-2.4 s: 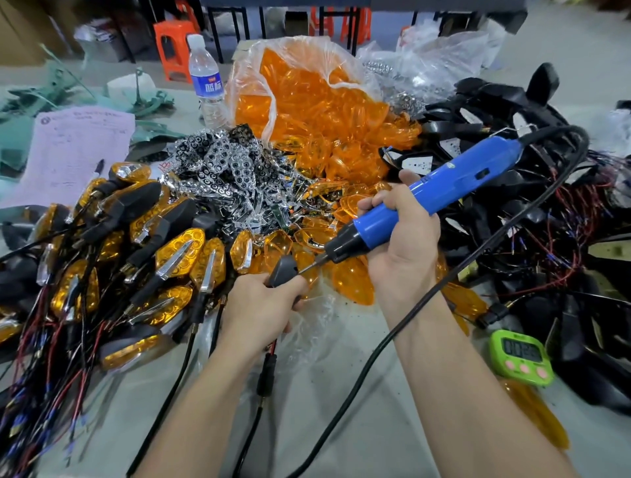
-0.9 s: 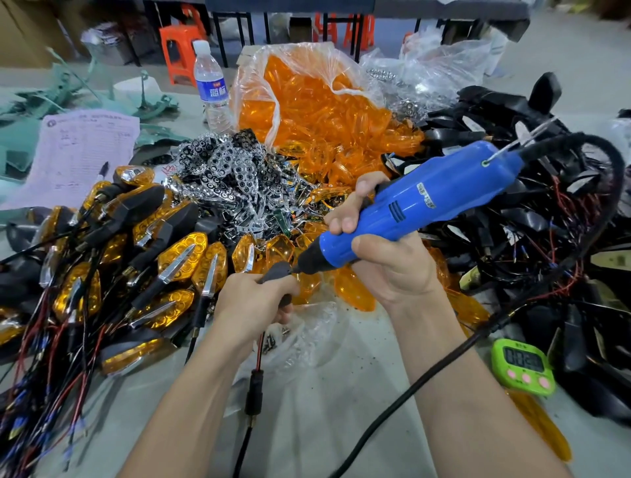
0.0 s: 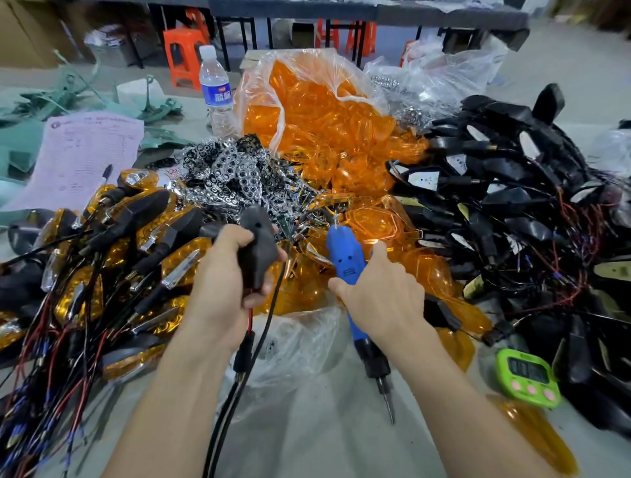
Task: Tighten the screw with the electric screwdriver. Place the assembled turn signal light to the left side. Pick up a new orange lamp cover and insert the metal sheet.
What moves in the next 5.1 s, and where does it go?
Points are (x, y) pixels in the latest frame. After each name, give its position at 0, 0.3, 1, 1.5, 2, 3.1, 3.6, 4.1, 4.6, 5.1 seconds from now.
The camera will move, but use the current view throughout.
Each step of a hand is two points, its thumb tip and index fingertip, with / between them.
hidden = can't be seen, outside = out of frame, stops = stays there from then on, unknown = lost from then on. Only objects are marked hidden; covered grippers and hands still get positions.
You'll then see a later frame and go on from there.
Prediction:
assembled amber turn signal: (256, 246) (310, 238) (390, 211) (387, 224) (366, 240) (170, 201) (164, 198) stops
left hand: (249, 231)/(274, 233) (321, 264)/(315, 211) (290, 296)/(304, 282) (291, 271)/(288, 261) (308, 280)/(316, 267) (114, 221)/(122, 214) (169, 236)/(165, 224) (288, 235)/(289, 230) (339, 225)/(346, 215) (382, 229)/(384, 211)
right hand: (329, 275)/(370, 260) (342, 220)/(333, 248) (398, 210)/(381, 198) (394, 223)/(382, 206) (371, 240)/(361, 223) (174, 206)/(182, 193) (270, 206)/(252, 188) (380, 240)/(369, 215) (385, 250)/(384, 221) (411, 230)/(418, 217)

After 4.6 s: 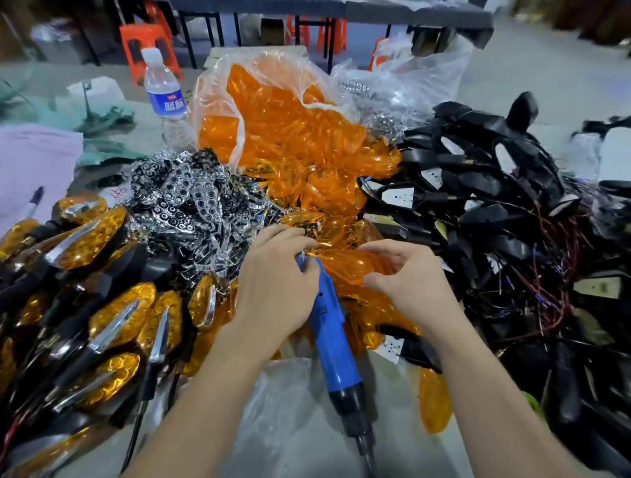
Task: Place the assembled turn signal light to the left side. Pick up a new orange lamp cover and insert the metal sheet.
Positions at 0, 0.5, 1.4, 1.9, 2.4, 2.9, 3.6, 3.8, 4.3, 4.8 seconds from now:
orange lamp cover: hidden (368, 267) (259, 275) (203, 292) (246, 275) (238, 288) (233, 293) (237, 293) (276, 289) (275, 290)
chrome metal strip: hidden hidden hidden hidden (288, 255) (290, 271) (293, 294) (295, 286) (292, 282) (286, 293)
left hand: (307, 256)/(314, 244) (353, 265)/(355, 241) (249, 248)/(263, 243) (201, 277)/(215, 249) (239, 274)/(236, 247) (234, 282)/(232, 259) (228, 291)/(227, 267) (233, 291)/(231, 269) (265, 289)/(266, 269) (262, 289)/(266, 272)
right hand: (359, 280)/(356, 248) (386, 258)/(393, 246) (327, 240)/(309, 233) (275, 235)/(277, 226) (307, 219)/(291, 217) (270, 264)/(285, 269) (288, 297)/(283, 287) (296, 301)/(296, 273) (304, 297)/(300, 275) (301, 300)/(292, 292)

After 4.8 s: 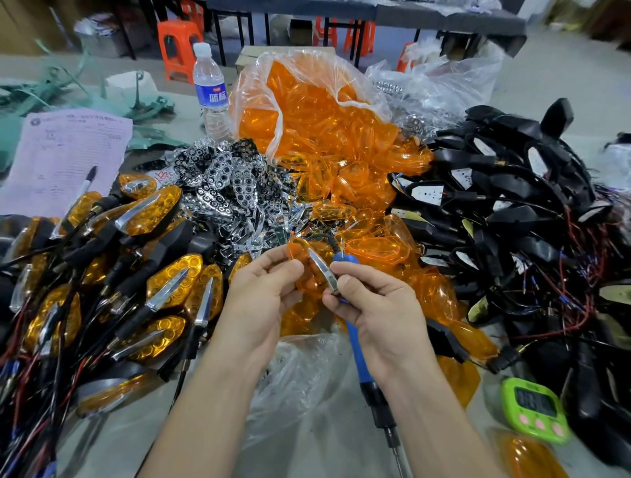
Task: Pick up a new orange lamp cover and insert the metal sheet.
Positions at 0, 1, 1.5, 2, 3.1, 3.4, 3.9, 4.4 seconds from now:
orange lamp cover: (312, 268) (311, 278) (307, 289) (301, 289) (310, 288) (314, 284) (314, 338) (335, 348)
chrome metal strip: (323, 270) (325, 280) (317, 281) (308, 277) (321, 294) (324, 297) hidden hidden
left hand: (299, 267)/(303, 252) (316, 255)/(303, 263) (308, 254)/(297, 272) (294, 264)/(296, 272) (308, 276)/(310, 274) (313, 276)/(310, 275) (286, 328)/(313, 321) (337, 301)/(356, 300)
right hand: (336, 279)/(330, 269) (328, 293)/(326, 283) (325, 290)/(319, 290) (328, 298)/(320, 295) (327, 303)/(332, 285) (326, 308)/(327, 295) (345, 351)/(331, 333) (457, 265)/(463, 251)

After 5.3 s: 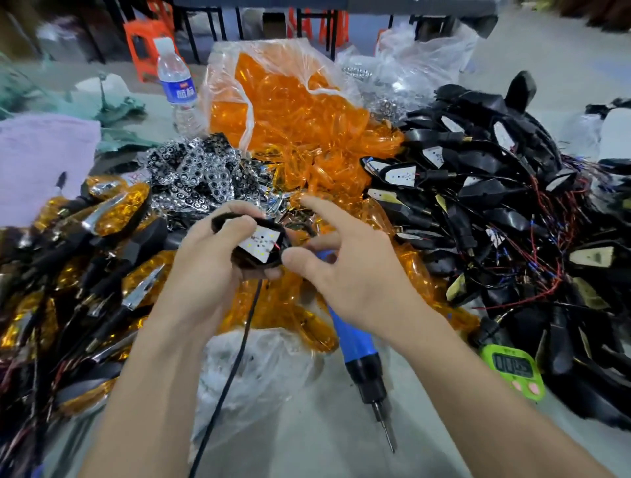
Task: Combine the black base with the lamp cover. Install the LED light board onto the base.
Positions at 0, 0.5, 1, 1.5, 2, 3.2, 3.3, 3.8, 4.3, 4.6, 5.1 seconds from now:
black lamp base with wire: (253, 242) (276, 257) (287, 264) (253, 255) (228, 244) (289, 274) (291, 275) (299, 282) (313, 272) (299, 261) (279, 257)
chrome LED reflector board: hidden hidden hidden hidden hidden (296, 276) (296, 274) (301, 275) (312, 266) (298, 255) (279, 251)
left hand: (251, 222)/(265, 218) (282, 268)/(287, 222) (293, 266)/(306, 246) (250, 247)/(256, 225) (226, 236)/(229, 213) (287, 252)/(297, 235) (287, 250)/(296, 235) (299, 256)/(311, 243) (311, 270)/(312, 235) (291, 257)/(291, 223) (282, 247)/(276, 224)
right hand: (283, 251)/(293, 202) (292, 251)/(293, 242) (292, 249)/(289, 258) (263, 196)/(248, 196) (213, 174)/(221, 170) (300, 273)/(301, 250) (298, 268)/(295, 248) (306, 260)/(296, 240) (317, 250)/(315, 233) (305, 267)/(298, 249) (287, 298)/(293, 274)

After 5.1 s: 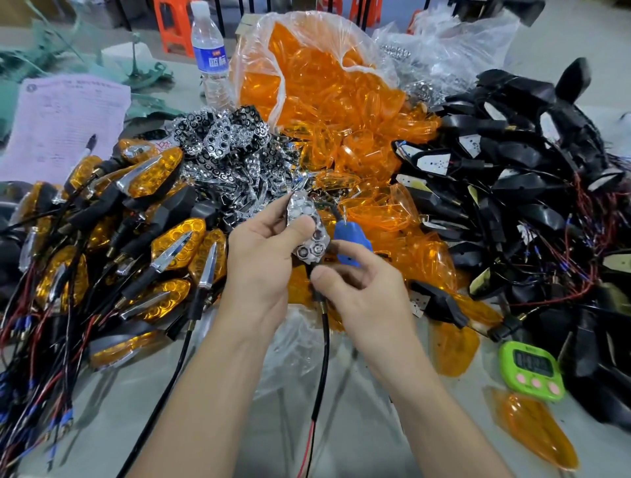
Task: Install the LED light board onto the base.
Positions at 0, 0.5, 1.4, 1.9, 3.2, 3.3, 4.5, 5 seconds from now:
orange lamp cover: (335, 311) (335, 311) (335, 311) (335, 311) (335, 311) (335, 311) (335, 311) (324, 279)
black lamp base with wire: (307, 233) (273, 214) (307, 218) (301, 215) (307, 216) (306, 217) (295, 223) (260, 232)
chrome LED reflector board: (307, 227) (274, 207) (306, 212) (301, 208) (306, 209) (306, 209) (294, 215) (259, 225)
left hand: (310, 223)/(305, 200) (274, 200)/(263, 181) (312, 231)/(308, 163) (307, 225)/(300, 155) (317, 232)/(304, 163) (318, 233)/(305, 164) (301, 223)/(311, 208) (264, 231)/(261, 200)
right hand: (314, 274)/(320, 251) (305, 321)/(304, 286) (304, 277)/(304, 292) (307, 280)/(305, 292) (305, 283)/(307, 298) (305, 284)/(307, 299) (306, 197)/(303, 198) (322, 290)/(320, 291)

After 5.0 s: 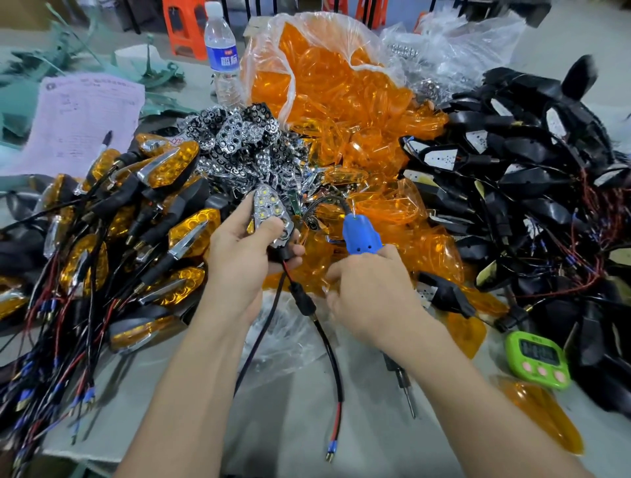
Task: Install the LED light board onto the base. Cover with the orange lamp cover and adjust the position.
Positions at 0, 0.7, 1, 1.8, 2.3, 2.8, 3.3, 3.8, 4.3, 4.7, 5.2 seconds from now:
orange lamp cover: (333, 263) (316, 199) (314, 198) (328, 203) (335, 201) (315, 202) (334, 209) (338, 212) (325, 216) (330, 210) (346, 214)
chrome metal strip: hidden (322, 202) (326, 202) (341, 208) (342, 203) (323, 212) (341, 221) (347, 218) (332, 223) (328, 224) (330, 231)
black lamp base with wire: (273, 222) (304, 221) (301, 217) (315, 215) (319, 213) (308, 217) (327, 221) (319, 217) (318, 227) (325, 220) (349, 208)
chrome LED reflector board: (272, 215) (289, 206) (297, 202) hidden hidden hidden hidden hidden hidden hidden hidden
left hand: (277, 221)/(274, 192) (317, 213)/(317, 183) (316, 207)/(306, 176) (326, 228)/(324, 169) (332, 240)/(332, 171) (305, 211)/(304, 179) (330, 211)/(332, 174) (326, 231)/(320, 185) (313, 212)/(315, 190) (316, 216)/(325, 186) (320, 204)/(334, 188)
right hand: (332, 279)/(330, 281) (317, 203)/(317, 195) (323, 212)/(327, 182) (342, 219)/(336, 202) (342, 212)/(350, 190) (314, 222)/(317, 198) (329, 249)/(340, 201) (326, 255)/(336, 213) (317, 253)/(325, 206) (326, 223)/(319, 194) (337, 231)/(339, 193)

